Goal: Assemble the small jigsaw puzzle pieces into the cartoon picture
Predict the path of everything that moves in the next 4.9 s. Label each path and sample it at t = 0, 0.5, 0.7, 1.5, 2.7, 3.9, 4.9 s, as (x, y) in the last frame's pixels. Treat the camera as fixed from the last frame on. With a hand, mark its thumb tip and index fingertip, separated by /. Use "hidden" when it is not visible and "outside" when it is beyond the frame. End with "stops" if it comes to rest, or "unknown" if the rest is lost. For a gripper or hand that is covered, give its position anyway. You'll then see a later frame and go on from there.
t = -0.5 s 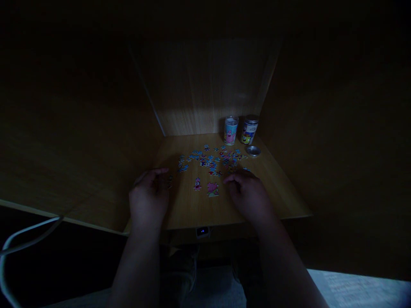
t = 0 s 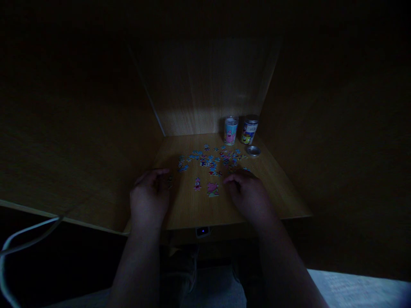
pink cartoon head puzzle piece: (198, 185) (198, 184) (198, 186) (199, 188) (207, 183) stops
left hand: (163, 177)/(169, 172) (195, 186)/(199, 187) (196, 187)/(201, 187) (197, 189)/(201, 188) (196, 189)/(211, 182) (198, 190)/(212, 184) (199, 190)/(211, 186)
right hand: (231, 182)/(224, 185) (229, 183)/(222, 186) (228, 184)/(221, 188) (224, 187)/(215, 192) (219, 194)/(212, 201) (212, 196)/(209, 192) (207, 199)/(211, 192)

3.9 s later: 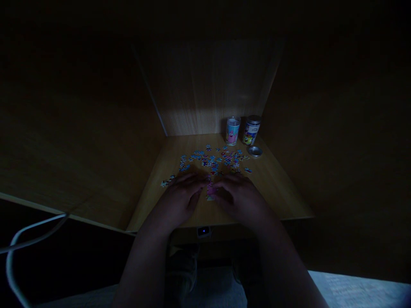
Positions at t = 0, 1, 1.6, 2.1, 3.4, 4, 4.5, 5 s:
left hand: (200, 190)/(214, 184) (201, 190)/(213, 186) (203, 190)/(214, 187) (203, 193)/(213, 191) (195, 192)/(206, 194) (207, 197)/(219, 196) stops
right hand: (213, 196)/(212, 192) (209, 199)/(213, 192) (209, 198)/(212, 191) (209, 198)/(212, 193) (238, 177)/(232, 173) (236, 179)/(233, 164) (232, 179)/(229, 166) (230, 180)/(227, 166)

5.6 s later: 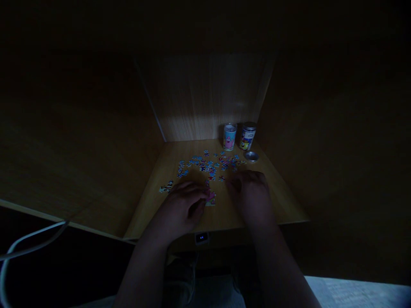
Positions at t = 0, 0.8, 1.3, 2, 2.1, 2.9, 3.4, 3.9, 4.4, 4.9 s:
yellow and pink puzzle piece: hidden hidden hidden hidden hidden hidden (221, 189) (217, 188) (208, 194) (203, 191)
left hand: (205, 201)/(214, 201) (204, 200)/(214, 196) (204, 198)/(212, 196) (204, 198)/(211, 197) (204, 197)/(211, 197) (199, 194)/(206, 192) (200, 194)/(207, 192) (205, 196)/(209, 191) (207, 199)/(211, 193) (203, 196)/(206, 193)
right hand: (230, 182)/(234, 185) (230, 183)/(233, 182) (228, 185)/(230, 184) (226, 186)/(228, 183) (225, 185)/(228, 183) (230, 185)/(222, 183) (223, 190)/(223, 189) (221, 189)/(220, 189) (212, 194)/(213, 192) (220, 189)/(211, 195)

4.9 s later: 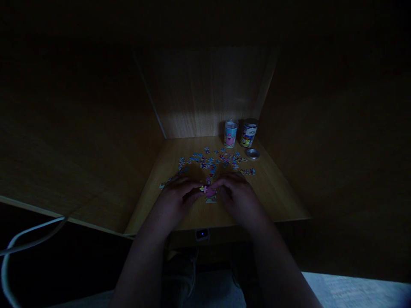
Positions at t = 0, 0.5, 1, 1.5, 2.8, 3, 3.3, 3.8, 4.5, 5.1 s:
left hand: (204, 193)/(206, 190) (204, 195)/(205, 192) (202, 195)/(208, 193) (203, 194)/(206, 192) (181, 182)/(187, 181) stops
right hand: (220, 186)/(211, 192) (219, 191)/(207, 198) (218, 191)/(206, 198) (219, 192)/(206, 197) (237, 180)/(228, 180) (237, 180)/(227, 180) (237, 180)/(227, 179) (237, 180)/(227, 180) (233, 180)/(230, 164) (225, 182)/(222, 164)

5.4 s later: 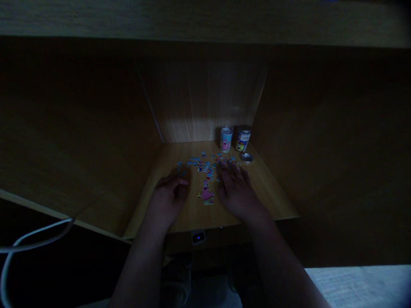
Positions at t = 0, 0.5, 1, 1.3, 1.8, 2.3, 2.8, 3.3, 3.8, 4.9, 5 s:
left hand: (182, 186)/(188, 186) (182, 186)/(189, 186) (182, 186)/(189, 186) (183, 186)/(189, 186) (160, 178)/(159, 171) (167, 180)/(170, 174) (167, 180)/(170, 177) (169, 180)/(172, 177) (171, 180)/(174, 177) (174, 180)/(178, 177) (181, 179)/(185, 175)
right hand: (220, 183)/(218, 166) (220, 177)/(221, 162) (222, 172)/(222, 161) (222, 173)/(221, 161) (228, 190)/(225, 178) (232, 184)/(227, 182) (245, 184)/(238, 185) (236, 186)/(234, 182) (231, 186)/(230, 181) (234, 185)/(233, 179) (233, 186)/(233, 179)

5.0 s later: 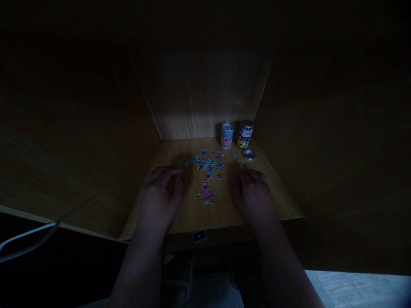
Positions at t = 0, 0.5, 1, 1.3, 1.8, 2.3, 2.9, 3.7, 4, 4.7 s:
pink and light blue puzzle piece: hidden hidden (231, 180) (209, 169) (197, 184) (200, 186) stops
left hand: (179, 178)/(183, 174) (226, 182)/(228, 182) (228, 178)/(227, 179) (212, 171)/(205, 171) (195, 183)/(201, 184) (199, 185)/(205, 185) (199, 185)/(206, 186) (200, 188)/(206, 190) (197, 189)/(204, 190) (201, 191)/(204, 192)
right hand: (235, 184)/(234, 178) (241, 181)/(238, 174) (239, 181)/(236, 175) (238, 182)/(235, 176) (217, 194)/(209, 189) (216, 197)/(206, 197) stops

